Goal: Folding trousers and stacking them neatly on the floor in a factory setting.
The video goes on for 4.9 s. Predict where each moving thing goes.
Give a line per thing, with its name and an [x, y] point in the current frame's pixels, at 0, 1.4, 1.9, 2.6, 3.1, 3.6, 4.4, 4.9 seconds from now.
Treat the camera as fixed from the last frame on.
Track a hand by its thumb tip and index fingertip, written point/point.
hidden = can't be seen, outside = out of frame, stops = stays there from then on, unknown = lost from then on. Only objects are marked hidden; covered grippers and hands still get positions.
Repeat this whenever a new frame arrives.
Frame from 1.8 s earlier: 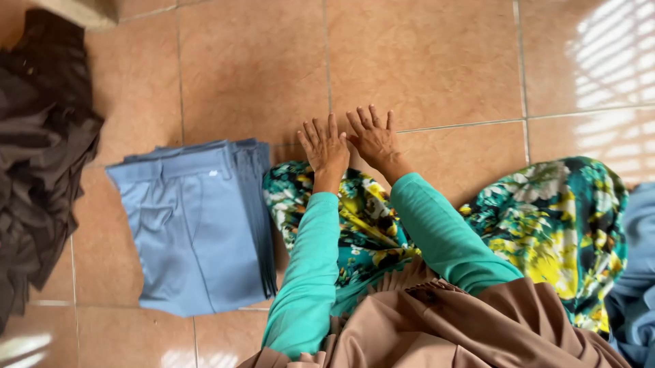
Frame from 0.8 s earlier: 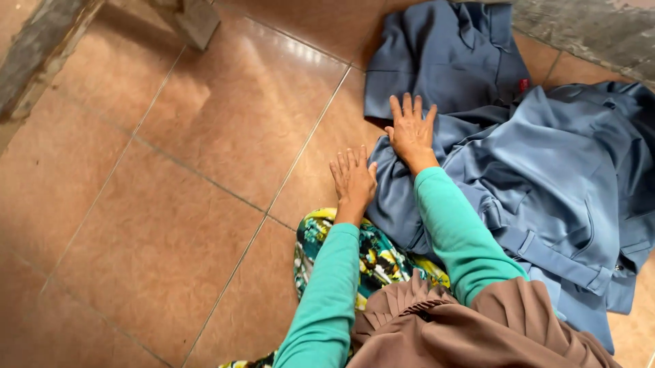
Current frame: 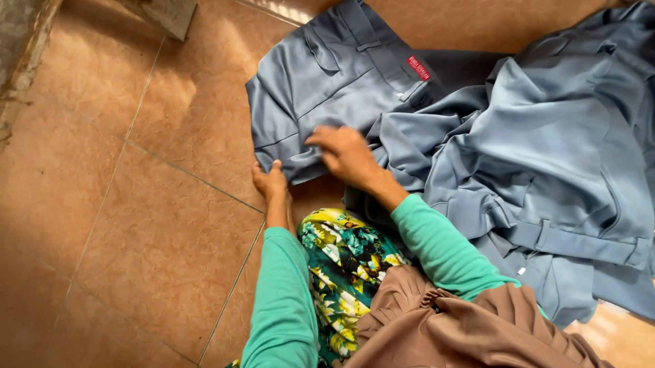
blue-grey trousers: [333, 90] [260, 169] [161, 245] [265, 201] [239, 225] [211, 254] [191, 283] [197, 277]
left hand: [277, 159]/[257, 158] [182, 271]/[209, 270] outside/[115, 352] [220, 308]/[228, 307] [133, 349]/[142, 351] outside outside [220, 309]/[216, 319]
right hand: [321, 151]/[306, 141] [231, 234]/[231, 224] [108, 337]/[87, 342] [278, 247]/[279, 246] [264, 265]/[261, 265] [261, 302]/[249, 288] [281, 268]/[270, 266] [273, 209]/[270, 183]

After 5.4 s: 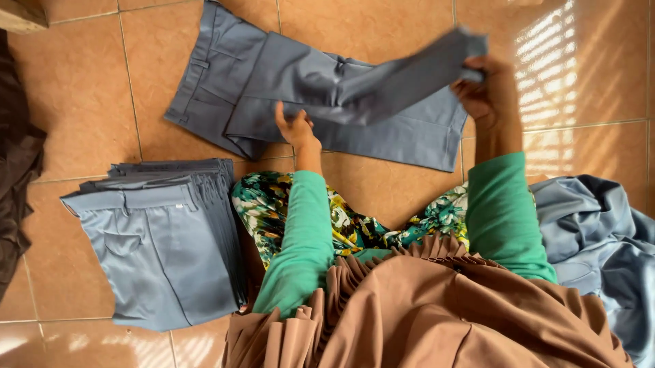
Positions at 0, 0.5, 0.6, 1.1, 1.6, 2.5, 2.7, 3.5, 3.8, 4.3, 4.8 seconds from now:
blue-grey trousers: [322, 97] [315, 99] [314, 100] [312, 98] [375, 123] [332, 104] [331, 105] [345, 121] [348, 119] [369, 122] [354, 135]
left hand: [303, 115]/[279, 102] [309, 137]/[306, 123] [309, 136]/[305, 123] [325, 139]/[318, 128] [423, 173]/[424, 161] [337, 140]/[333, 140] [331, 148]/[324, 132] [401, 182]/[397, 191] [399, 196]/[399, 202] [329, 157]/[305, 147] [330, 161]/[316, 158]
right hand: [467, 65]/[473, 55] [448, 155]/[463, 145] [450, 156]/[462, 147] [432, 144]/[444, 141] [590, 148]/[602, 114] [442, 156]/[464, 141] [436, 156]/[465, 143] [335, 131]/[340, 95] [363, 181]/[360, 155] [389, 185]/[384, 158] [389, 195]/[382, 158]

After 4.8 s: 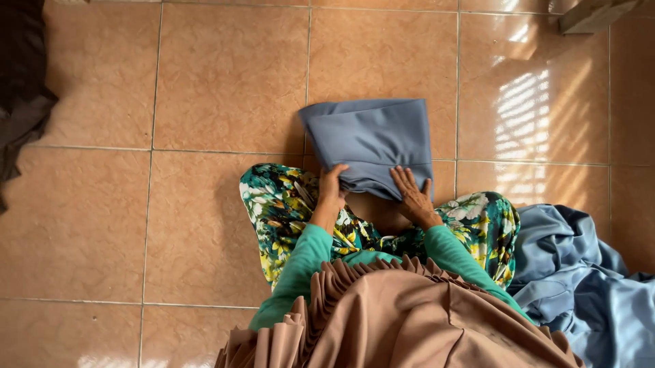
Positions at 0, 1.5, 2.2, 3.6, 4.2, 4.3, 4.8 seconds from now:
blue-grey trousers: [370, 143] [368, 130] [371, 130] [382, 130] [382, 130] [381, 132] [364, 133]
left hand: [348, 161]/[332, 160] [386, 195]/[357, 155] [386, 193]/[357, 153] [356, 133]/[355, 112] [363, 181]/[355, 195] [368, 180]/[353, 191] [347, 155]/[336, 161]
right hand: [394, 204]/[392, 169] [413, 115]/[427, 110] [423, 105]/[435, 104] [397, 156]/[411, 139] [397, 152]/[410, 138] [398, 153]/[411, 137] [409, 128]/[420, 131]

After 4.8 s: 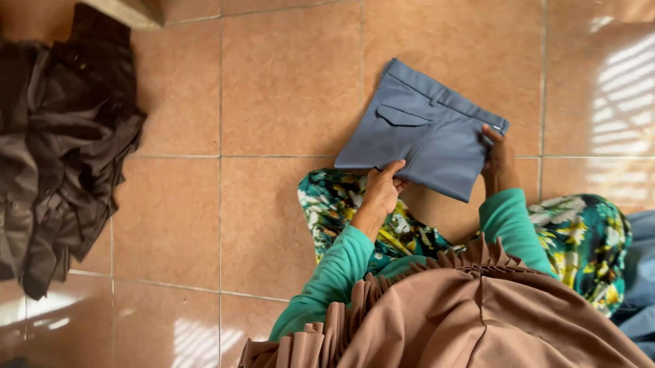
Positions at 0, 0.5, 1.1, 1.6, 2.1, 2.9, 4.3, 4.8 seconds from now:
blue-grey trousers: [425, 131] [265, 149] [261, 176] [244, 180] stops
left hand: [406, 160]/[393, 164] [231, 189]/[228, 186] [265, 225]/[251, 237] [254, 194]/[231, 194] [387, 130]/[371, 111] [621, 187]/[619, 167] [544, 126]/[523, 112] [579, 114]/[574, 111]
right hand: [480, 120]/[493, 121] [312, 80]/[324, 56] [297, 147]/[310, 131] [326, 125]/[333, 110] [414, 123]/[427, 101] outside outside outside

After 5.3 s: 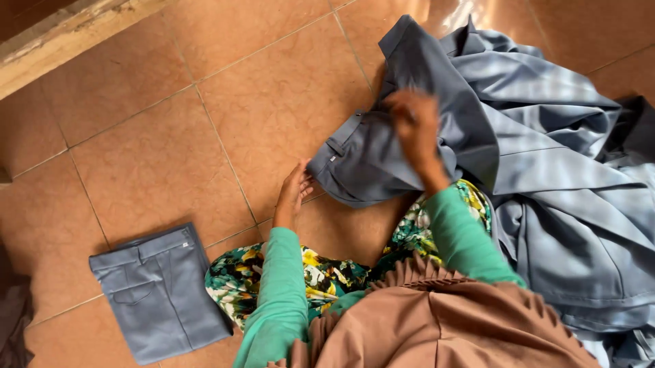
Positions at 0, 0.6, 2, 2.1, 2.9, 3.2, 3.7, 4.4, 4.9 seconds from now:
blue-grey trousers: [420, 133] [396, 118] [279, 170] [281, 170] [257, 173] [248, 179] [256, 179] [239, 189] [264, 175]
left hand: [303, 159]/[310, 158] [311, 122]/[307, 119] [146, 210]/[148, 224] [156, 212]/[155, 229] [224, 196]/[237, 203] [189, 203]/[204, 200] [165, 210]/[178, 206] [131, 195]/[149, 190] [183, 200]/[185, 203]
right hand: [396, 110]/[391, 110] [416, 46]/[437, 55] [323, 206]/[311, 194] [320, 202]/[312, 194] [356, 192]/[353, 187] [407, 128]/[397, 128] [403, 161]/[403, 158] [425, 97]/[426, 94] [395, 216]/[390, 206]

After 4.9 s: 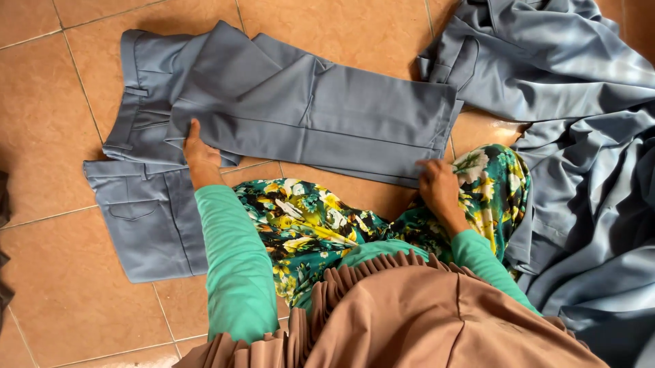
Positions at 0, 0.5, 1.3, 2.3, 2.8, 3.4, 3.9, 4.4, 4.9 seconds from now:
blue-grey trousers: [292, 107] [290, 107] [288, 110] [363, 103] [296, 100] [284, 99] [336, 85] [373, 86] [331, 96]
left hand: [194, 119]/[193, 124] [228, 108]/[217, 120] [237, 119]/[216, 125] [352, 150]/[345, 140] [428, 175]/[416, 163] [302, 142]/[288, 126] [347, 155]/[344, 125] [396, 138]/[396, 124] [284, 135]/[279, 137]
right hand: [421, 175]/[418, 163] [424, 129]/[437, 128] [418, 143]/[434, 139] [610, 60]/[604, 56] [355, 95]/[358, 43] [401, 102]/[403, 104] [473, 99]/[473, 106] [439, 36]/[459, 64] [360, 144]/[364, 118]

